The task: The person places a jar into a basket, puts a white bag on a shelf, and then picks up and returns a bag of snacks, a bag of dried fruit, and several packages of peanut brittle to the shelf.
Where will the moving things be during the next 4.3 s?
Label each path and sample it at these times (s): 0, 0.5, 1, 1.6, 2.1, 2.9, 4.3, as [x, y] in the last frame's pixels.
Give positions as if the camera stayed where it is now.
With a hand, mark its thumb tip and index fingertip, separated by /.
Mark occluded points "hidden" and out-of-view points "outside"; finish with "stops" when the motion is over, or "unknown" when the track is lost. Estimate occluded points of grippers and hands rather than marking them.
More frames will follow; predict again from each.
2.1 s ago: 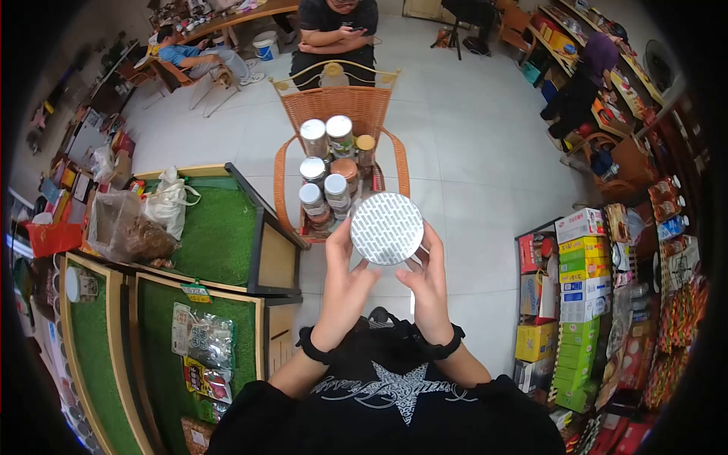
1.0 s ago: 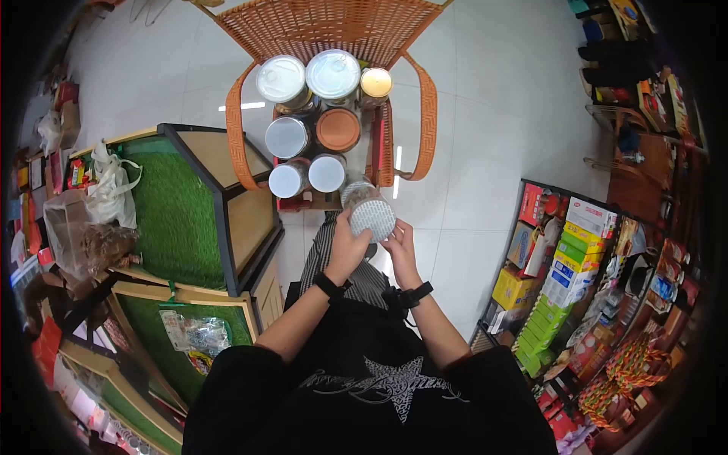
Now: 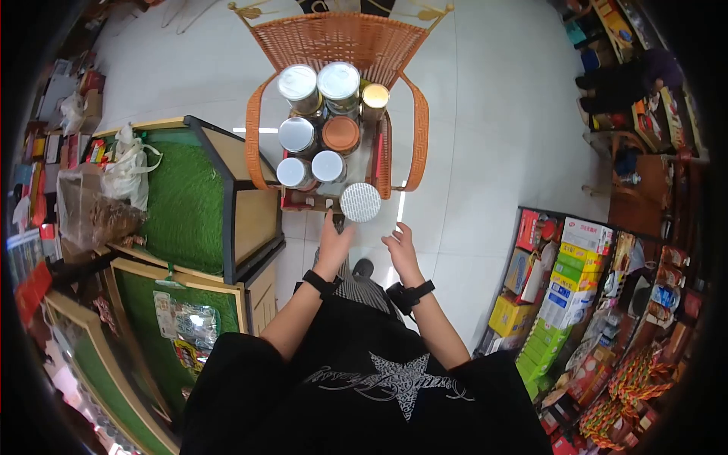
clear jar with patterned white lid: [67, 334] [67, 334] [67, 334] [67, 334] [67, 334] [65, 340] [201, 403]
left hand: [349, 226]/[333, 212] [290, 326]/[270, 301] [242, 379]/[228, 357] [172, 412]/[166, 397] [147, 427]/[139, 413] [74, 358]/[68, 348] [216, 414]/[182, 372]
right hand: [384, 238]/[399, 223] [419, 304]/[424, 283] [342, 327]/[344, 302] [189, 361]/[185, 341] [114, 370]/[105, 354] [71, 342]/[58, 329] [237, 419]/[236, 394]

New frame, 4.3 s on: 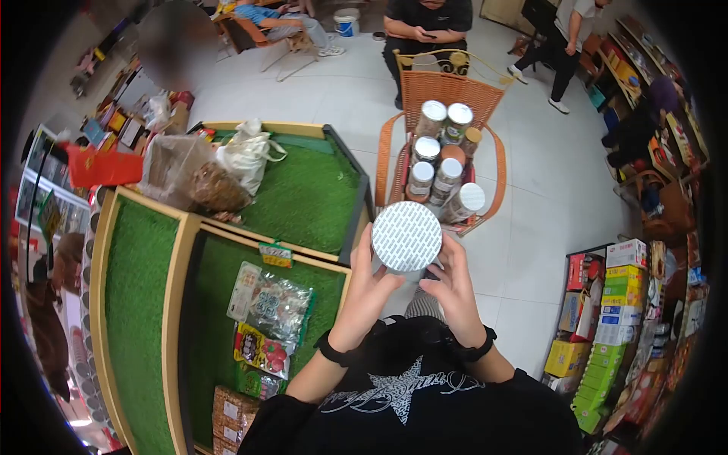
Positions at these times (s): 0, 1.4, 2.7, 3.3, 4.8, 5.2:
clear jar with patterned white lid: [406, 239] [487, 182] [473, 179] hidden hidden hidden
white cloth tote bag: [247, 155] [247, 155] [247, 155] [247, 155] [276, 184] [288, 186]
left hand: [397, 280]/[373, 227] [479, 192]/[467, 182] [288, 254]/[275, 249] [257, 276]/[256, 271] [266, 183]/[271, 191] [275, 192]/[277, 197]
right hand: [423, 283]/[445, 232] [497, 199]/[494, 189] [410, 177]/[416, 158] [307, 145]/[309, 128] [275, 180]/[275, 181] [284, 168]/[274, 160]

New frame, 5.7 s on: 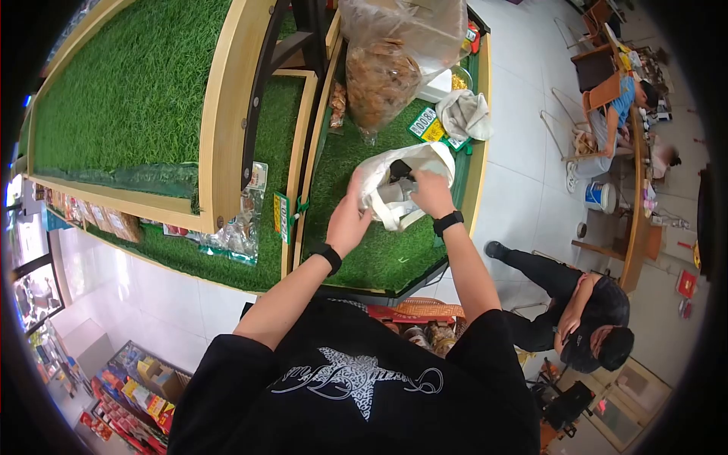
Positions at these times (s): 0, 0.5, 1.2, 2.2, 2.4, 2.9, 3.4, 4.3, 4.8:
white cloth tote bag: [402, 182] [397, 197] [395, 186] stops
left hand: [372, 213]/[356, 174] [370, 239]/[367, 226] [367, 211]/[365, 198] [361, 201]/[356, 193] [361, 204]/[353, 184] [365, 206]/[362, 184] [366, 204]/[360, 181] [368, 209]/[359, 181] [364, 210]/[353, 180]
right hand: [416, 191]/[420, 166] [407, 232]/[406, 227] [400, 197]/[401, 186] [391, 198]/[402, 178] [398, 204]/[405, 183] [389, 198]/[397, 177] [391, 199]/[399, 177] [391, 207]/[389, 206] [385, 212]/[386, 211]

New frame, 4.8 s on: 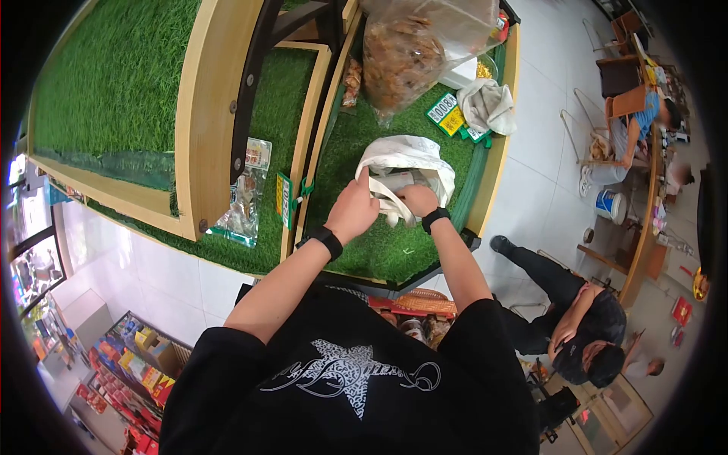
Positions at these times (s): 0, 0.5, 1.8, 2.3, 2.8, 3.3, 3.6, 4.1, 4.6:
white cloth tote bag: [405, 174] [406, 175] [420, 173] [462, 111] [459, 108] [450, 116] stops
left hand: [373, 201]/[363, 168] [371, 198]/[363, 164] [332, 235]/[334, 213] [292, 237]/[295, 221] [276, 247]/[279, 229] [231, 294]/[224, 271] [179, 338]/[161, 321] [155, 386]/[142, 379] [159, 391]/[149, 386]
right hand: [395, 202]/[396, 200] [421, 181]/[432, 171] [452, 176]/[446, 172] [497, 102]/[489, 94] [446, 122]/[455, 130] [383, 198]/[380, 188] [308, 258]/[300, 252] [185, 348]/[180, 342] [115, 426]/[100, 417]

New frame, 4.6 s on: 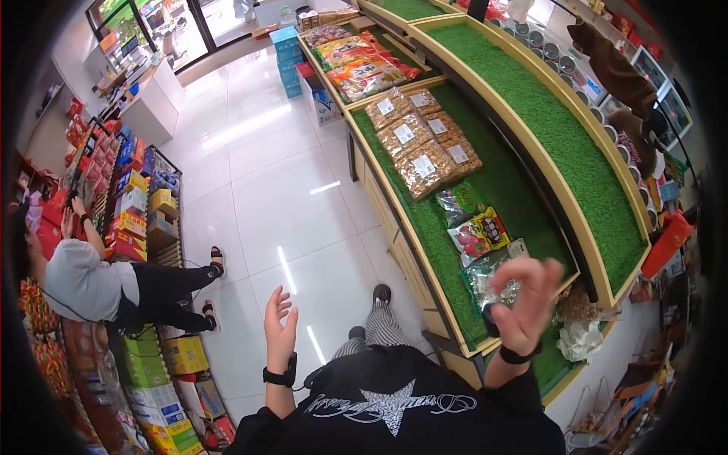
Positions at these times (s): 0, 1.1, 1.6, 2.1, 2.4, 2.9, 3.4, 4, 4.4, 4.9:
clear snack bag with green trim: [491, 273] [491, 273] [491, 273] [491, 273] [491, 273] [491, 273] [495, 281] [499, 273] [501, 269] [477, 359]
left hand: [295, 312]/[281, 289] [264, 182]/[253, 168] [253, 143]/[249, 130] [338, 130]/[343, 115] [419, 152]/[426, 136] [462, 208]/[467, 204] [485, 262]/[481, 266] [467, 257]/[466, 260] [481, 250]/[475, 259] [482, 327]/[485, 333]
right hand: [492, 308]/[505, 270] [328, 69]/[328, 40] [281, 55]/[278, 24] [466, 93]/[499, 76] [551, 212]/[563, 204] [514, 269]/[517, 267] [486, 304]/[493, 318] [491, 275]/[491, 277] [488, 284]/[491, 284] [442, 372]/[442, 369]

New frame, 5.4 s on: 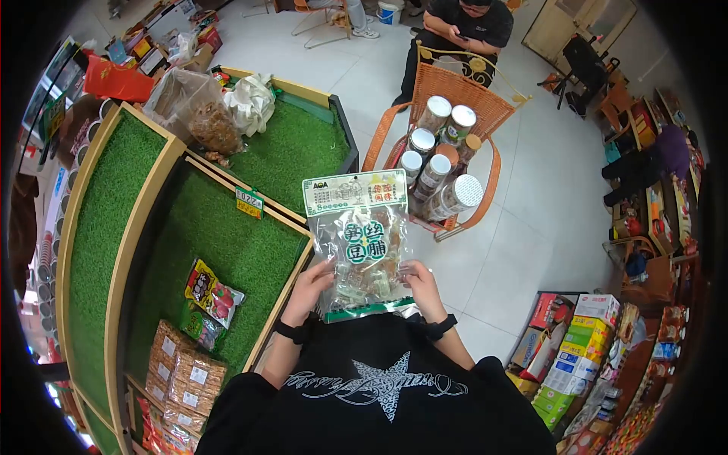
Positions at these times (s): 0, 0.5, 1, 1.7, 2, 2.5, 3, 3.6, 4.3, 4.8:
clear snack bag with green trim: [361, 245] [348, 207] [320, 168] [317, 135] stops
left hand: [332, 276]/[335, 261] [316, 224]/[319, 216] [298, 182]/[296, 183] [305, 138]/[300, 148] [312, 150]/[302, 158] [282, 168]/[278, 167] [253, 302]/[247, 300] [275, 381]/[268, 378] [233, 349]/[230, 346] [204, 330]/[207, 325]
right hand: [406, 278]/[401, 268] [396, 230]/[386, 222] [366, 178]/[356, 175] [341, 138]/[341, 135] [330, 148]/[335, 138] [317, 147]/[317, 149] [294, 212]/[292, 216] [278, 255]/[277, 260] [240, 233]/[240, 238] [225, 268]/[226, 269]

